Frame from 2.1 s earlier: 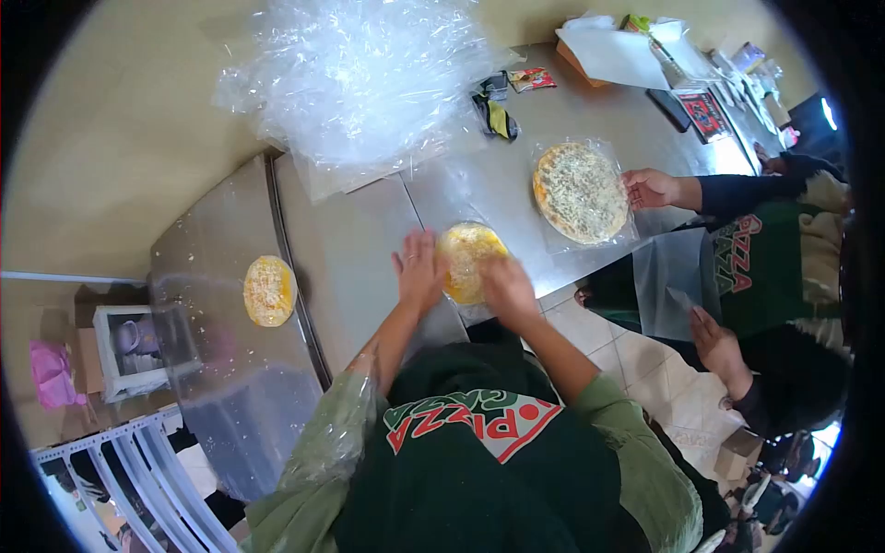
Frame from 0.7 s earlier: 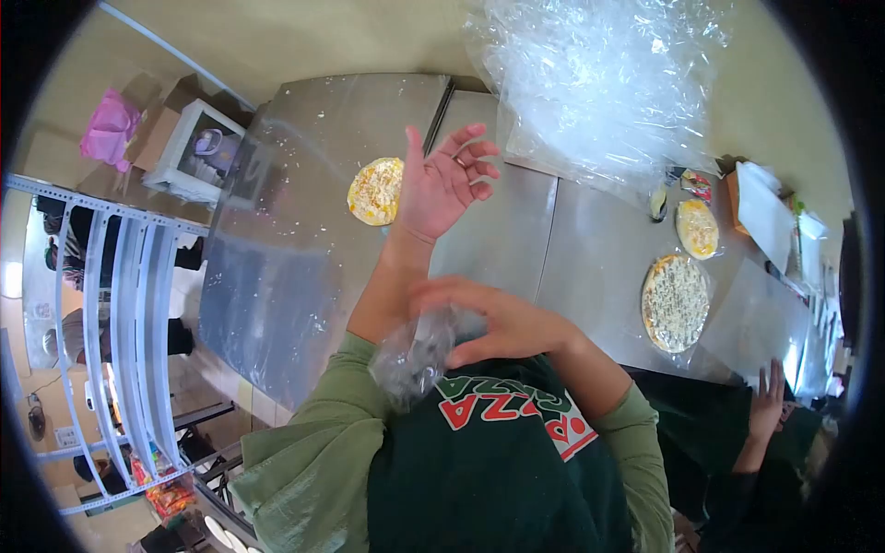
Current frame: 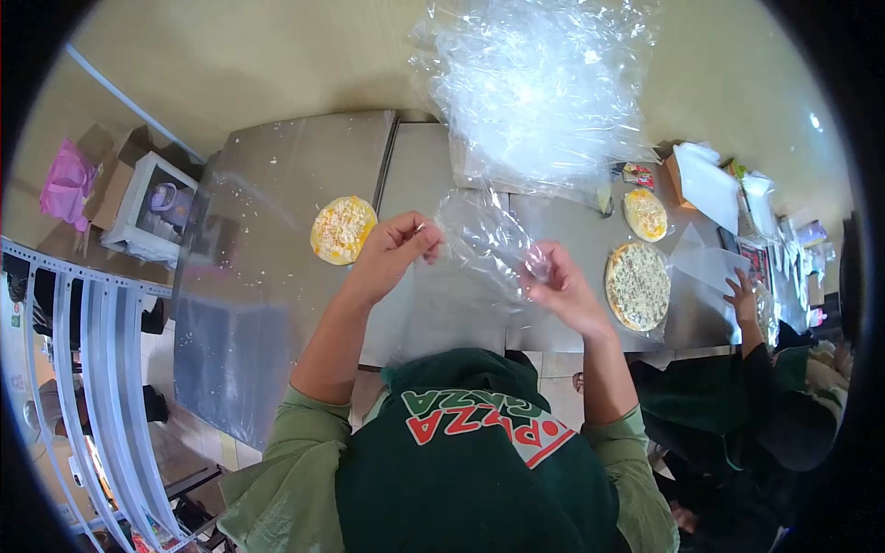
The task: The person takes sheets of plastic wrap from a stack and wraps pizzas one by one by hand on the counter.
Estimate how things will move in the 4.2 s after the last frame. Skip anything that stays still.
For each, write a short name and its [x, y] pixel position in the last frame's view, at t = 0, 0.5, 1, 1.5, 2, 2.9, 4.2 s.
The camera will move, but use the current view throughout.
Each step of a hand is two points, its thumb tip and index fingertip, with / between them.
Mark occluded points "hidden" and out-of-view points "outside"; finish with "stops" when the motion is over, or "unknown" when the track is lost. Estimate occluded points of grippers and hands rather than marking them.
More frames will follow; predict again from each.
clear plastic wrap sheet: [484, 252] [505, 294] [494, 265] [493, 300] [478, 259] [510, 304] [529, 320]
left hand: [434, 234]/[436, 243] [490, 254]/[490, 269] [476, 266]/[479, 250] [502, 274]/[495, 273] [430, 249]/[436, 274] [495, 306]/[502, 282] [278, 464]/[293, 464]
right hand: [526, 284]/[529, 253] [562, 241]/[559, 241] [617, 253]/[590, 262] [515, 275]/[504, 271] [521, 263]/[518, 264] [582, 284]/[584, 285] [578, 294]/[567, 276]

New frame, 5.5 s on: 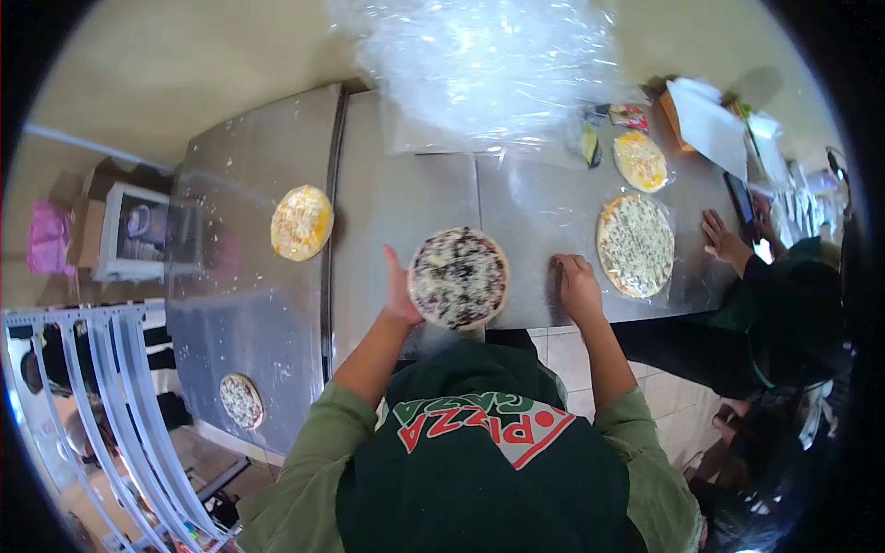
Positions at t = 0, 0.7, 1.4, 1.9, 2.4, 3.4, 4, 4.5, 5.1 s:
small pizza with dark topping and white cheese: [458, 278] [501, 261] [501, 261] [501, 261] [501, 261] [502, 260] [561, 223] [646, 152] [645, 155]
clear plastic wrap sheet: [505, 283] [462, 284] [487, 278] [530, 259] [534, 261] [502, 260] [561, 223] [646, 152] [645, 155]
left hand: [386, 247]/[451, 247] [403, 236]/[390, 227] [458, 249]/[450, 241] [549, 271]/[560, 259] [570, 283]/[596, 232] [470, 242]/[461, 211] [487, 212]/[485, 212] [470, 267]/[453, 228] [462, 282]/[452, 233]
right hand: [565, 272]/[559, 258] [459, 318]/[465, 310] [535, 292]/[545, 274] [584, 289]/[598, 280] [599, 289]/[608, 286] [496, 301]/[507, 282] [608, 231]/[591, 217] [668, 149]/[686, 150] [606, 120]/[606, 116]

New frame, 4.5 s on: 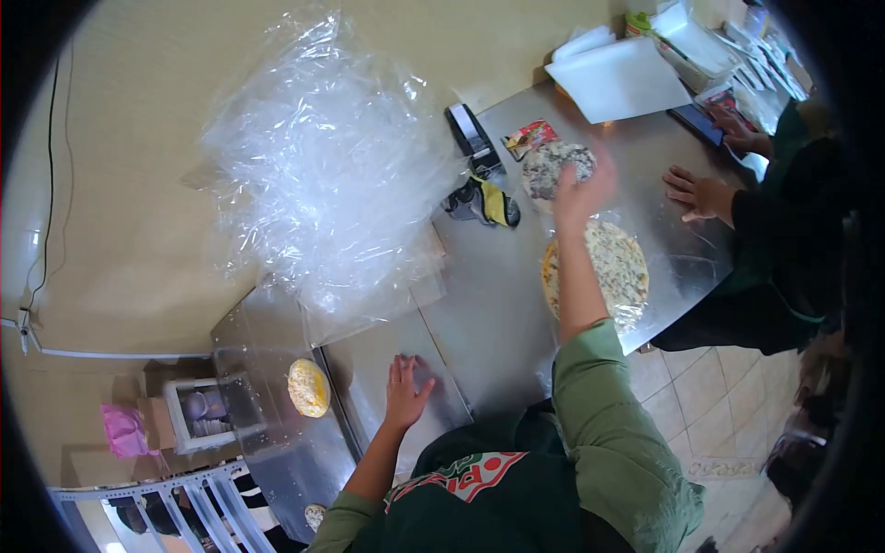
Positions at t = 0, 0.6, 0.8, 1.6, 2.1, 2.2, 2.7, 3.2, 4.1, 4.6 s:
clear plastic wrap sheet: hidden [401, 210] [417, 329] [388, 457] [334, 484] [320, 485] [293, 508] [265, 495] [399, 433] [385, 438]
left hand: [435, 384]/[410, 357] [435, 398]/[413, 359] [429, 392]/[413, 360] [407, 397]/[411, 384] [340, 415]/[349, 406] [333, 415]/[343, 411] [322, 445]/[321, 438] [321, 430]/[330, 430] [367, 417]/[365, 419] [436, 400]/[426, 374]
right hand: [563, 166]/[583, 150] [481, 188]/[480, 181] [527, 279]/[524, 275] [508, 393]/[511, 365] [416, 393]/[410, 384] [404, 403]/[396, 396] [351, 440]/[346, 425] [355, 435]/[348, 427] [496, 337]/[500, 335] [501, 318]/[501, 298]

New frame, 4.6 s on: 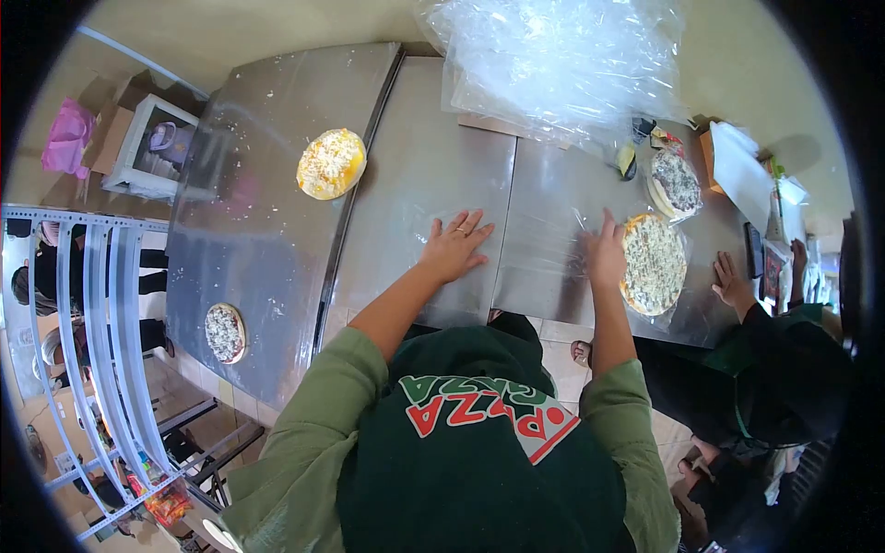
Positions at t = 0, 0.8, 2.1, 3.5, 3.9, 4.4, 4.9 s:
small pizza with dark topping and white cheese: [225, 333] [225, 333] [223, 312] [511, 253] stops
clear plastic wrap sheet: [505, 249] [403, 244] [403, 244] [477, 257] [510, 248] [558, 255] [560, 260]
left hand: [484, 258]/[493, 227] [420, 287]/[430, 217] [190, 338]/[202, 300] [415, 226]/[406, 217] [444, 223]/[441, 218] [544, 268]/[561, 239] [566, 275]/[603, 231]
right hand: [593, 230]/[605, 216] [571, 266]/[555, 216] [556, 278]/[557, 239] [421, 307]/[426, 294] [491, 295]/[491, 296] [588, 285]/[606, 286] [612, 286]/[605, 288]

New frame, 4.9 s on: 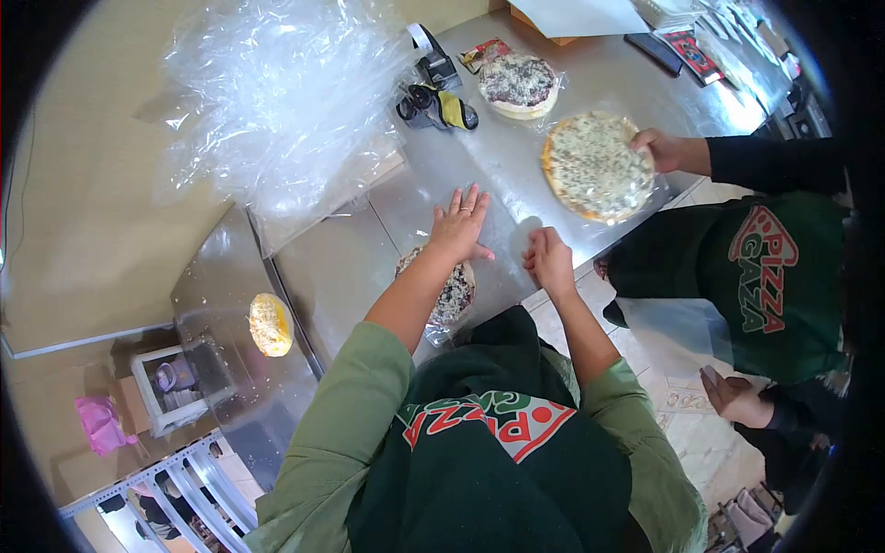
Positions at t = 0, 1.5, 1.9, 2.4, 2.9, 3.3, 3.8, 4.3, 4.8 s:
small pizza with dark topping and white cheese: [436, 285] [434, 287] [515, 79] stops
clear plastic wrap sheet: [459, 263] [434, 290] [515, 79] stops
clear plastic wrap sheet: hidden hidden hidden hidden [449, 83] [495, 146] [464, 263] [451, 261] [450, 273]
left hand: [487, 261]/[486, 194] [380, 297]/[387, 293] [428, 282]/[413, 260] [420, 311]/[382, 264] [420, 311]/[382, 263] [412, 303]/[381, 263] [367, 281]/[375, 277] [366, 311]/[330, 297] [343, 309]/[359, 303]
right hand: [532, 233]/[532, 238] [442, 274]/[435, 260] [540, 72]/[533, 66] [404, 100]/[399, 91] [402, 58]/[394, 55] [484, 189]/[483, 172] [461, 277]/[450, 280] [463, 295]/[458, 248] [475, 278]/[456, 249]

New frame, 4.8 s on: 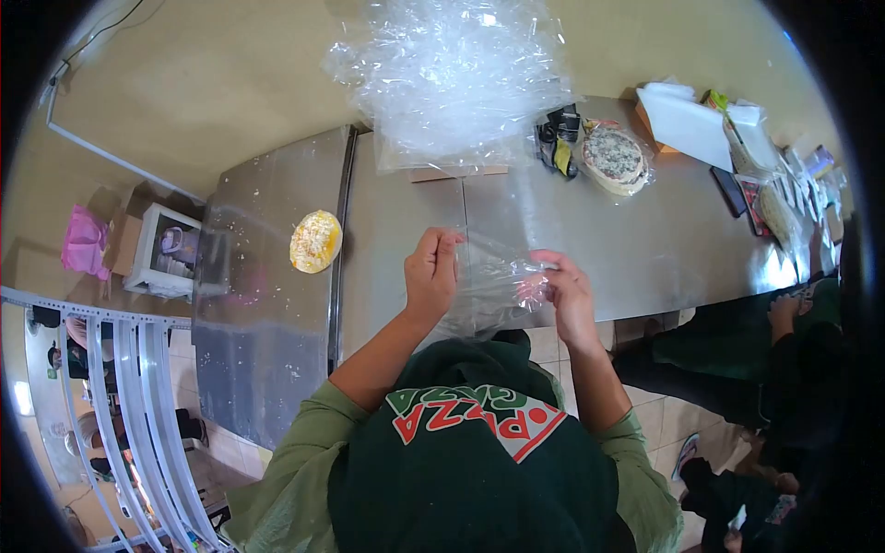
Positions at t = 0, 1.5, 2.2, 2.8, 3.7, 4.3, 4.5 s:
small yellow cheese pizza: [315, 242] [315, 242] [315, 242] [315, 242] [315, 242] [313, 236] [344, 240]
clear plastic wrap sheet: [487, 288] [449, 237] [482, 291] [508, 299] stops
left hand: [447, 235]/[458, 240] [342, 233]/[344, 246] [390, 268]/[390, 275] [488, 306]/[481, 254] [265, 289]/[300, 284] [269, 264]/[299, 233] [292, 255]/[330, 231]
right hand: [551, 268]/[542, 244] [454, 244]/[449, 235] [555, 257]/[555, 258] [597, 266]/[605, 252] [532, 284]/[536, 258] stops

